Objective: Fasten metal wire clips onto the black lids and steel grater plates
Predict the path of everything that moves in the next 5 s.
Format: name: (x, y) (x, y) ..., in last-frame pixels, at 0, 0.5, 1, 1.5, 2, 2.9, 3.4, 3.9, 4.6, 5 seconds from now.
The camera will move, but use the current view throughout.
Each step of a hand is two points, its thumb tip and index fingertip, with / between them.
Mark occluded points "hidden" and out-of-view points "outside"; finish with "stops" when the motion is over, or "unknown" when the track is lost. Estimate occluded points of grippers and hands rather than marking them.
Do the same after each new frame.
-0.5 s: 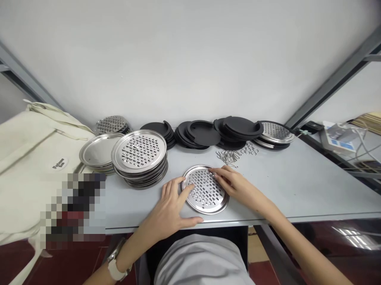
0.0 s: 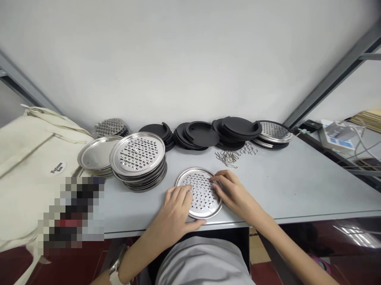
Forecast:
round steel grater plate: (199, 192) (203, 193) (204, 195) (204, 196) (204, 196) (204, 198) (204, 198) (204, 197) (205, 195) (204, 194)
left hand: (206, 222)/(196, 200) (214, 229)/(204, 175) (210, 226)/(205, 175) (211, 227)/(205, 177) (216, 227)/(211, 175) (214, 231)/(210, 180) (215, 230)/(210, 183) (214, 231)/(210, 184) (214, 228)/(211, 183) (213, 227)/(210, 179)
right hand: (217, 183)/(209, 180) (213, 176)/(209, 177) (212, 177)/(210, 181) (215, 180)/(205, 176) (213, 185)/(204, 180) (215, 181)/(206, 181) (215, 182)/(208, 184) (210, 181)/(208, 183) (209, 176)/(208, 173) (209, 175)/(208, 172)

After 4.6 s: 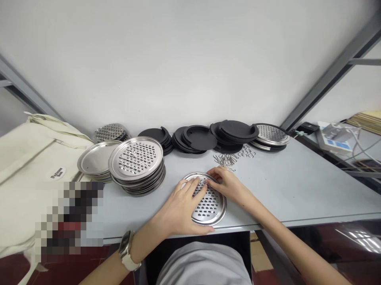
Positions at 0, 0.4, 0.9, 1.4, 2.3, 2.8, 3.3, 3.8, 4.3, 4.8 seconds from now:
round steel grater plate: (204, 199) (202, 197) (202, 194) (201, 194) (200, 195) (202, 195) (206, 189) (209, 186) stops
round steel grater plate: (136, 158) (136, 158) (136, 158) (136, 158) (136, 158) (136, 158) (136, 158) (136, 157) (135, 157) (150, 159)
left hand: (212, 233)/(209, 186) (211, 231)/(208, 183) (193, 202)/(185, 174) (182, 195)/(184, 177) (182, 196)/(189, 183) (182, 198)/(188, 196) (152, 180)/(153, 174) (148, 177)/(149, 174) (140, 176)/(144, 172) (137, 188)/(138, 187)
right hand: (207, 180)/(207, 177) (207, 178)/(206, 176) (211, 176)/(208, 172) (196, 194)/(184, 188) (197, 193)/(185, 184) (212, 181)/(205, 177) (224, 177)/(218, 176) (226, 177)/(220, 176) (226, 176)/(220, 176) (227, 176)/(222, 173)

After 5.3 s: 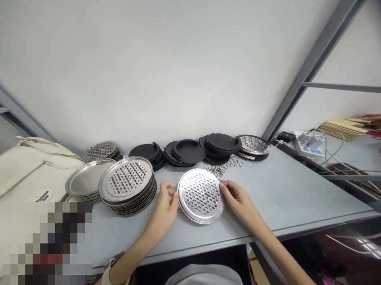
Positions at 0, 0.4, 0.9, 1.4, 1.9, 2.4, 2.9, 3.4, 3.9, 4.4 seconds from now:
round steel grater plate: (201, 192) (198, 193) (199, 195) (198, 197) (199, 198) (204, 196) (203, 196) (204, 199) (196, 200) (194, 196)
left hand: (178, 192)/(178, 190) (176, 196)/(178, 187) (185, 189)/(182, 190) (185, 194)/(182, 193) (183, 195)/(180, 193) (188, 194)/(186, 189) (188, 192)/(187, 188) (188, 193)/(189, 185) (182, 190)/(183, 188) (178, 190)/(181, 185)
right hand: (221, 185)/(219, 192) (215, 184)/(212, 179) (216, 189)/(212, 183) (214, 193)/(212, 185) (214, 187)/(213, 183) (219, 184)/(218, 192) (218, 184)/(212, 187) (209, 177)/(209, 185) (227, 172)/(225, 168) (227, 180)/(225, 178)

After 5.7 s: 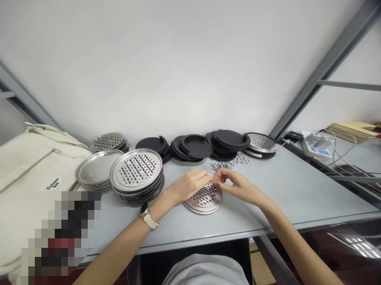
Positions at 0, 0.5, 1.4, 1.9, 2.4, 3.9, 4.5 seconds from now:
small metal wire clip: (214, 179) (207, 172) (204, 169) (209, 172) (209, 169) (200, 168) (213, 174)
small metal wire hook: hidden hidden (242, 159) (235, 165) (233, 164) (204, 190) (216, 175)
left hand: (208, 184)/(210, 184) (204, 178)/(205, 180) (203, 171)/(207, 171) (205, 176)/(208, 175) (207, 174)/(209, 168) (199, 171)/(200, 172) (214, 175)/(211, 177)

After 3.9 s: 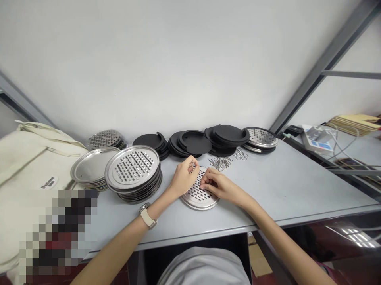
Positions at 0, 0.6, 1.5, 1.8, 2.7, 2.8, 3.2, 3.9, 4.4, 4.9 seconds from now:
small metal wire clip: (198, 165) (211, 170) (211, 173) (211, 172) (210, 171) (210, 171) (204, 168) (210, 169) stops
small metal wire hook: (202, 186) (214, 171) (213, 174) (213, 174) (212, 172) (212, 172) (210, 173) (212, 173) hidden hidden
left hand: (197, 167)/(198, 169) (212, 171)/(209, 173) (211, 173)/(207, 173) (210, 172)/(207, 175) (208, 172)/(209, 172) (207, 173)/(208, 172) (202, 173)/(206, 166) (207, 177)/(212, 170) (210, 181)/(218, 175) (207, 172)/(208, 168)
right hand: (201, 185)/(203, 188) (215, 171)/(214, 178) (213, 176)/(215, 177) (213, 175)/(215, 176) (213, 176)/(212, 179) (212, 176)/(212, 179) (213, 177)/(212, 178) (214, 179)/(214, 180) (213, 180)/(214, 181) (214, 173)/(208, 172)

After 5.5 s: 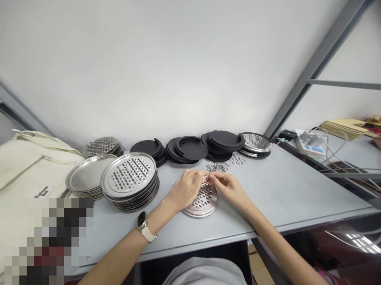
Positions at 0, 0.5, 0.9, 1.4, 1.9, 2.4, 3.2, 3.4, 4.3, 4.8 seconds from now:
small metal wire clip: (207, 176) (206, 176) (211, 177) (212, 179) (210, 180) (213, 181) (208, 174) stops
left hand: (204, 181)/(206, 177) (205, 180)/(205, 179) (206, 186)/(208, 183) (208, 187)/(210, 185) (207, 184)/(208, 183) (208, 187)/(212, 186) (202, 176)/(208, 175) stops
right hand: (210, 176)/(207, 182) (211, 179)/(208, 178) (210, 179)/(213, 184) (211, 179)/(215, 190) (210, 184)/(210, 191) (212, 177)/(216, 192) (210, 178)/(210, 182) (211, 177)/(209, 181) (214, 174)/(209, 173) (212, 178)/(208, 176)

